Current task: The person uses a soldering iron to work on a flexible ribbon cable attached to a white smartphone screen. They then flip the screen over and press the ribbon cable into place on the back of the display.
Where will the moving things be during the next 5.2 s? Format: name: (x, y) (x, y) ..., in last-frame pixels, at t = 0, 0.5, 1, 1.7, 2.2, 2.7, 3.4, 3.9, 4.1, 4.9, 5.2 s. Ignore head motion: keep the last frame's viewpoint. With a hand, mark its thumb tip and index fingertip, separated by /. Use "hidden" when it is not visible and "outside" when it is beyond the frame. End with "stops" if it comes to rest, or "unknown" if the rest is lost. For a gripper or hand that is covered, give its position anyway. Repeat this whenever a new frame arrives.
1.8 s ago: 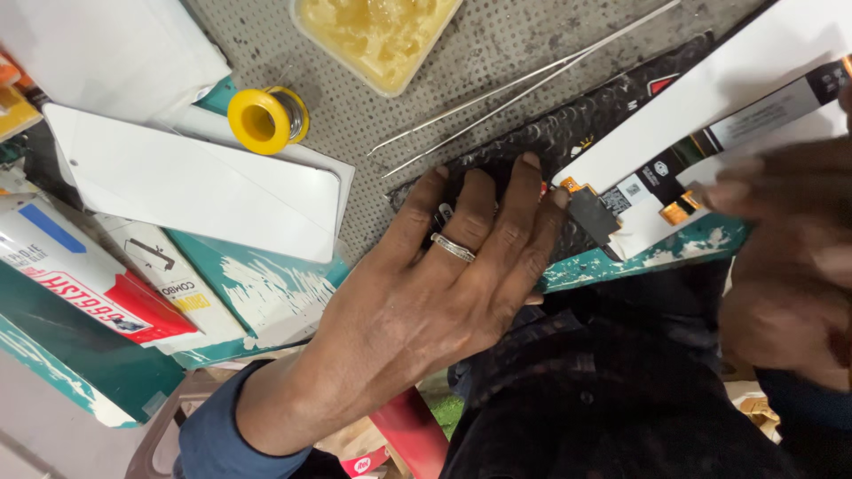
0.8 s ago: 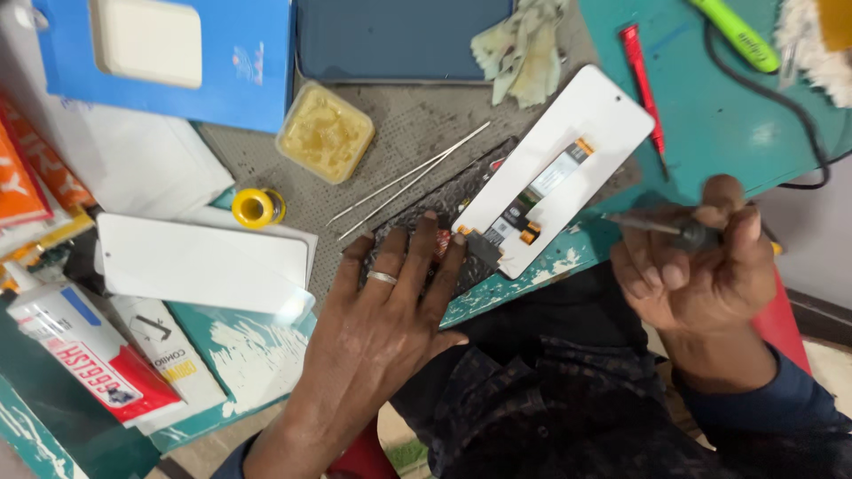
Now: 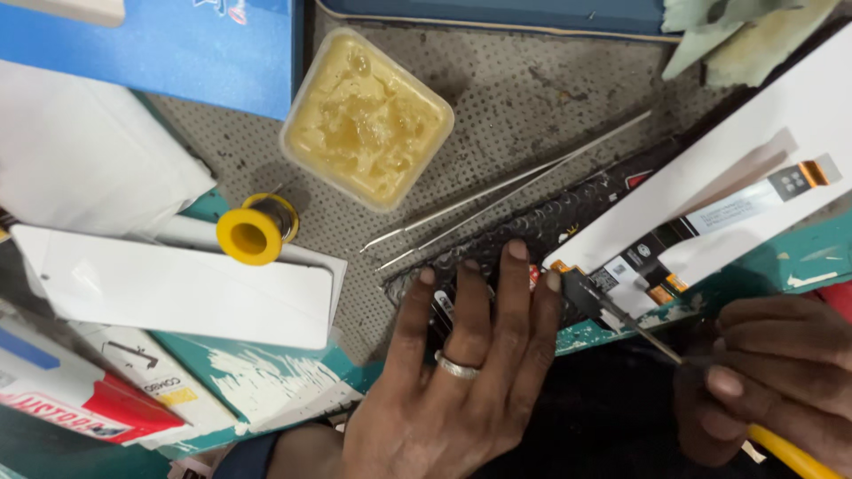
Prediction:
yellow-handled soldering iron: (719, 392) (680, 374) (681, 377) (674, 385) (671, 389) (672, 391) (664, 388) (670, 392) stops
left hand: (524, 341)/(534, 275) (498, 301)/(512, 234) (496, 278)/(510, 214) (493, 294)/(510, 226) (471, 287)/(491, 218) (471, 285)/(491, 220) (474, 310)/(490, 237) (480, 356)/(498, 279) (482, 356)/(496, 279) (482, 346)/(496, 271) (484, 349)/(498, 272)
right hand: (701, 412)/(724, 389) (663, 378)/(677, 372) (666, 393)/(674, 378) (672, 401)/(683, 382) (671, 401)/(684, 374) (670, 404)/(676, 390) (666, 384)/(659, 383) (658, 381)/(658, 378) (656, 388)/(667, 382) (679, 399)/(667, 383) (669, 396)/(670, 384)

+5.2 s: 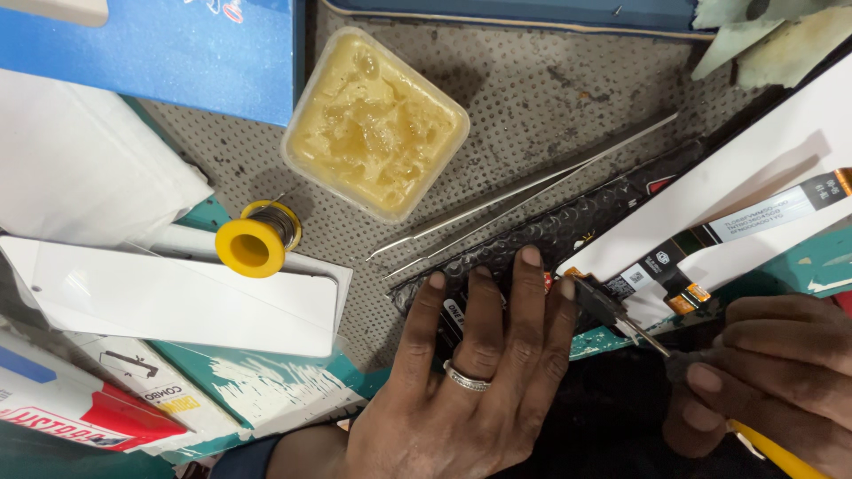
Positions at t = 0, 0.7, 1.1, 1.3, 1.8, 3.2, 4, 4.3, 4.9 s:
right hand: (694, 389)/(697, 379) (693, 393)/(687, 379) (677, 376)/(685, 374) (685, 386)/(683, 376) (688, 387)/(689, 380) (694, 386)/(699, 380) (699, 390)/(706, 386) (691, 387)/(694, 380) (701, 398)/(718, 393)

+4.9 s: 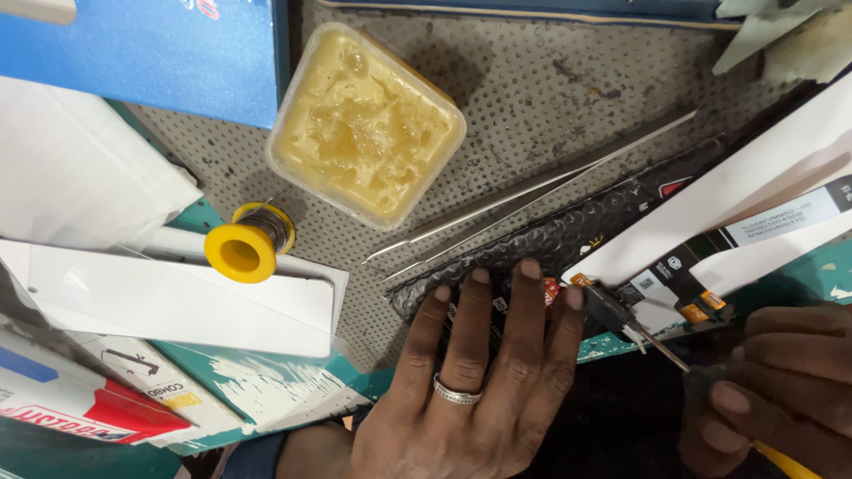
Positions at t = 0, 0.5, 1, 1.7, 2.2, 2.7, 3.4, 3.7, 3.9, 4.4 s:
left hand: (546, 356)/(558, 286) (543, 356)/(557, 284) (542, 352)/(555, 283) (545, 346)/(558, 278) (545, 342)/(559, 279) (549, 346)/(559, 280) (542, 327)/(558, 270) (544, 332)/(559, 270) (541, 332)/(557, 269) (540, 393)/(540, 379)
right hand: (710, 408)/(729, 403) (706, 402)/(718, 398) (711, 401)/(717, 395) (716, 411)/(720, 406) (719, 412)/(732, 407) (724, 416)/(725, 411) (725, 409)/(723, 406) (735, 405)/(732, 398) stops

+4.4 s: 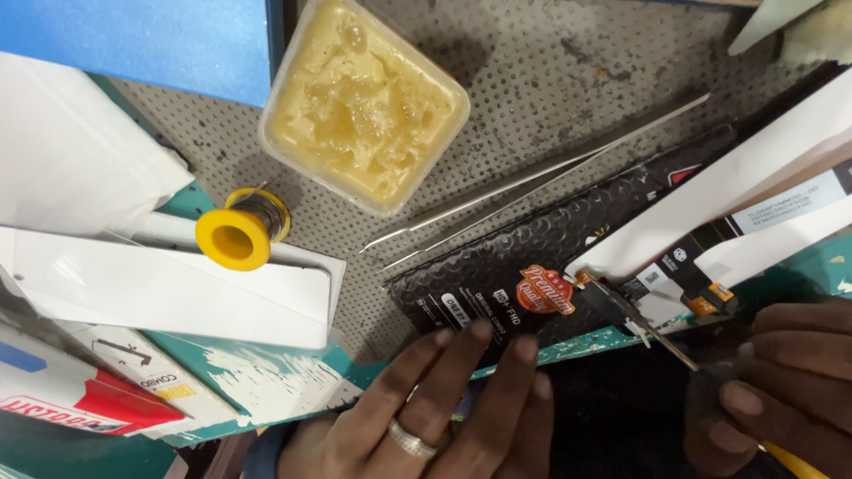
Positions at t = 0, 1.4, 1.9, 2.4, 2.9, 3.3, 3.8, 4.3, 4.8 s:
yellow-handled soldering iron: (729, 403) (725, 401) (725, 403) (731, 406) (825, 420) outside outside outside outside
left hand: (534, 389)/(534, 375) (583, 361)/(528, 363) (599, 373)/(527, 369) (595, 382)/(537, 376) (702, 406)/(595, 317) outside/(669, 376) outside/(665, 403) (768, 471)/(666, 388) (765, 470)/(664, 389)
right hand: (726, 399)/(740, 403) (718, 405)/(725, 392) (730, 413)/(731, 406) (714, 401)/(727, 389) (797, 408)/(830, 388) outside outside (849, 457)/outside (843, 457)/outside

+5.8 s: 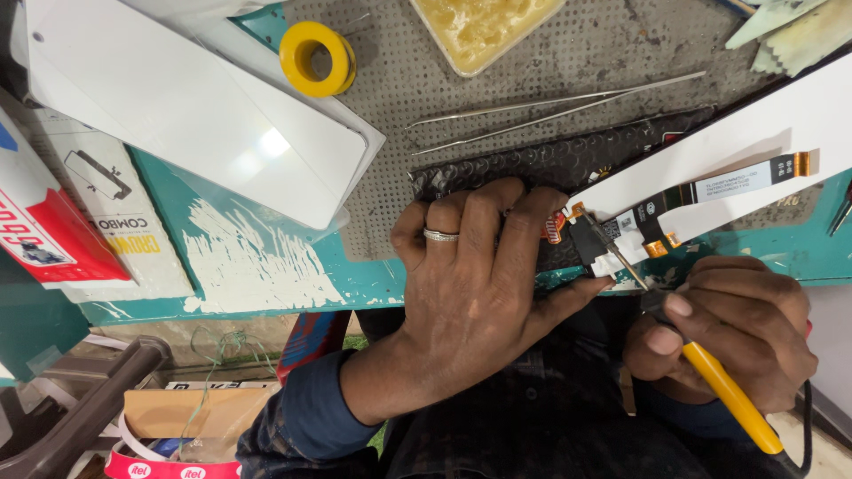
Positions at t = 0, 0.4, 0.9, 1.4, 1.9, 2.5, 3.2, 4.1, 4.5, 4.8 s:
right hand: (654, 314)/(667, 303) (647, 318)/(668, 308) (647, 317)/(664, 306) (653, 314)/(663, 299) (648, 315)/(658, 304) (636, 328)/(662, 314) (648, 313)/(662, 308) (634, 321)/(662, 314) (643, 320)/(663, 316) (639, 314)/(657, 313)

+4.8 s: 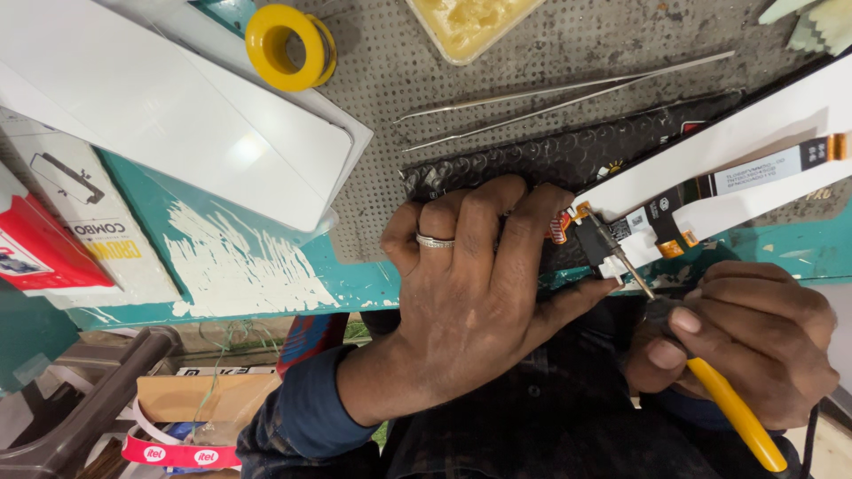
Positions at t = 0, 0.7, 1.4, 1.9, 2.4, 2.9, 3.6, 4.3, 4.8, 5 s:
right hand: (656, 319)/(677, 319) (647, 328)/(670, 320) (645, 318)/(669, 313) (646, 326)/(667, 317) (635, 331)/(659, 324) (642, 328)/(663, 322) (646, 367)/(669, 332) (650, 349)/(672, 322) stops

